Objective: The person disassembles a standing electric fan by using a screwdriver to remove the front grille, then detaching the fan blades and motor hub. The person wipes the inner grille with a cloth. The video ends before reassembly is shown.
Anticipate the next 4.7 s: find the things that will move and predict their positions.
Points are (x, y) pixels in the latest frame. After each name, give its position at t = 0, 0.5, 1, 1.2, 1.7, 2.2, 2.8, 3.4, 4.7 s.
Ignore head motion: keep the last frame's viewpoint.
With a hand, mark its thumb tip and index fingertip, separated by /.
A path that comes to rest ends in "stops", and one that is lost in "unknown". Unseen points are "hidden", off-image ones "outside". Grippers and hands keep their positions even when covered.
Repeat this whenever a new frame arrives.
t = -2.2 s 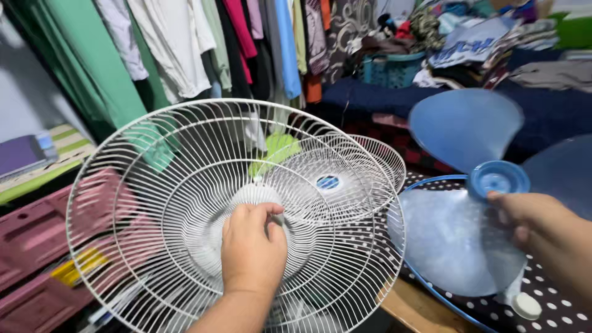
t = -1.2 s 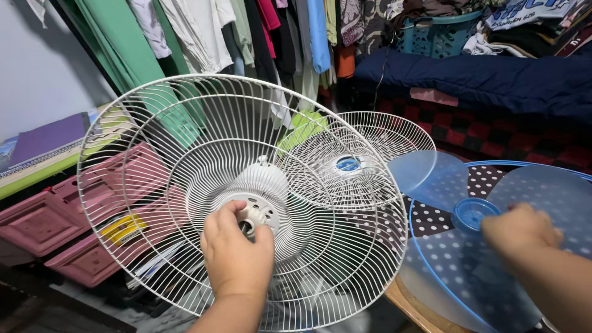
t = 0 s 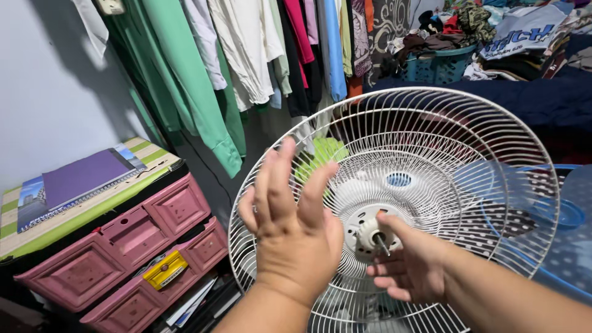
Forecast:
left hand: (328, 213)/(329, 166) (251, 200)/(229, 179) (247, 205)/(249, 201) stops
right hand: (381, 215)/(374, 263) (370, 221)/(376, 256) (371, 222)/(379, 250) (369, 225)/(389, 253) (362, 246)/(404, 226) (364, 235)/(392, 236) (364, 240)/(397, 218) (361, 239)/(394, 225) (364, 246)/(383, 225)

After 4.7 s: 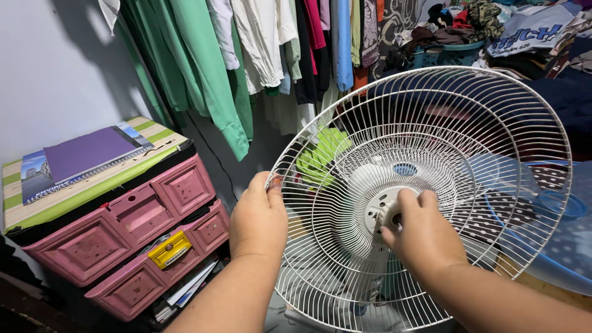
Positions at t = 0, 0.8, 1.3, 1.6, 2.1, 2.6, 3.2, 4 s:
right hand: (382, 229)/(401, 209) (388, 238)/(399, 207) (382, 217)/(416, 214) (384, 231)/(404, 208) (379, 217)/(422, 206) (385, 236)/(396, 217) (380, 224)/(411, 214) (381, 222)/(411, 214)

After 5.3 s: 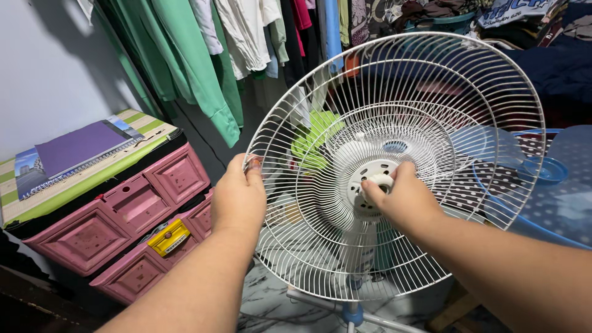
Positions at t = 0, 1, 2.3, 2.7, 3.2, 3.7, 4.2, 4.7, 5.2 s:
white wire rear fan grille: (381, 183) (380, 180) (383, 179) (390, 176) (394, 177) (389, 178) (382, 182) stops
white plastic lock nut: (379, 187) (376, 180) (392, 181) (430, 173) (431, 164) (410, 166) (387, 185) (380, 195) (431, 191)
left hand: (255, 162)/(254, 159) (257, 161)/(257, 163) (256, 163)/(253, 165) (264, 164)/(243, 157) (264, 163)/(254, 167) (258, 157)/(254, 167) (258, 162)/(256, 173) (263, 161)/(261, 171) (259, 155)/(257, 166)
right hand: (364, 183)/(396, 176) (370, 179)/(400, 190) (381, 215)/(378, 188) (388, 211)/(364, 182) (376, 205)/(365, 182) (385, 214)/(360, 184) (384, 179)/(370, 195) (384, 213)/(370, 184) (393, 220)/(412, 185)

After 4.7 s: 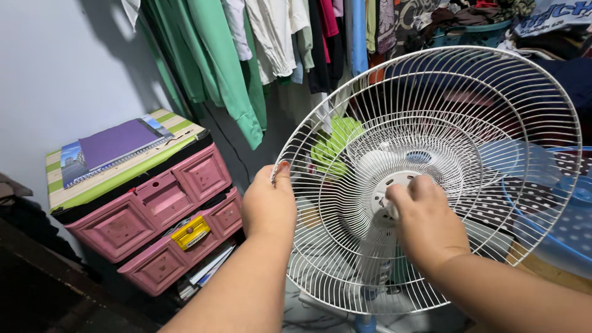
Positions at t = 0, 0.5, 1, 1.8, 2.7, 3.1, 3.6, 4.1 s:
white wire rear fan grille: (402, 192) (401, 194) (425, 199) (514, 126) (508, 104) (514, 90) (414, 55) (228, 97)
white plastic lock nut: (395, 205) (446, 204) outside outside outside outside hidden hidden
grey cleaning cloth: hidden hidden hidden outside outside outside outside (325, 69)
left hand: (284, 165)/(282, 174) (281, 159)/(279, 169) (291, 137)/(281, 155) (380, 143)/(391, 159) (386, 118)/(395, 134) (384, 121)/(396, 133) (266, 143)/(278, 151) (85, 221)/(123, 215)
right hand: (401, 222)/(388, 193) (410, 230)/(431, 197) (463, 237)/(476, 190) outside outside outside outside (350, 78)/(338, 36)

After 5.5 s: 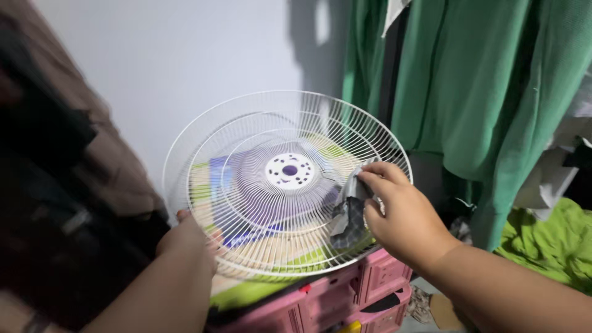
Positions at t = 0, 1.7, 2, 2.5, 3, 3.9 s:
white wire rear fan grille: (290, 171) (287, 172) (277, 172) (280, 170) (276, 182) (281, 174)
grey cleaning cloth: (352, 205) (317, 207) (314, 199) (314, 193) (312, 195) (308, 171)
left hand: (180, 213)/(201, 226) (159, 193)/(135, 193) (233, 173)/(220, 155) (254, 184)/(244, 168) (251, 183)/(247, 165) (271, 196)/(270, 163)
right hand: (369, 204)/(362, 179) (326, 211)/(331, 209) (323, 195)/(328, 189) (307, 182)/(322, 172) (314, 180)/(312, 174) (294, 179)/(297, 168)

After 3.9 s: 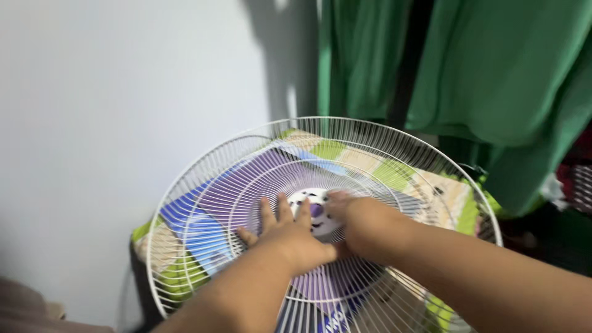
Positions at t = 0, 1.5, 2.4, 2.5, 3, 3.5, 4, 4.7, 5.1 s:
white wire rear fan grille: (315, 211) (335, 232) (335, 214) (340, 217) (402, 240) (438, 266) (457, 264) (436, 258) (429, 258)
grey cleaning cloth: (356, 199) (402, 205) (467, 213) (457, 221) (428, 213) (335, 211) (327, 203) (291, 216) (338, 196)
left hand: (353, 254)/(304, 201) (208, 197)/(190, 164) (197, 195)/(203, 190) (200, 191)/(205, 187) (263, 171)/(269, 162) (293, 183)/(305, 187) (296, 188)/(313, 189) (280, 181)/(284, 179) (275, 180)/(281, 176)
right hand: (346, 215)/(335, 198) (425, 244)/(394, 208) (472, 204)/(457, 198) (466, 208)/(452, 204) (437, 207)/(428, 192) (350, 248)/(326, 219) (335, 255)/(309, 218) (300, 223)/(289, 200) (336, 217)/(332, 211)

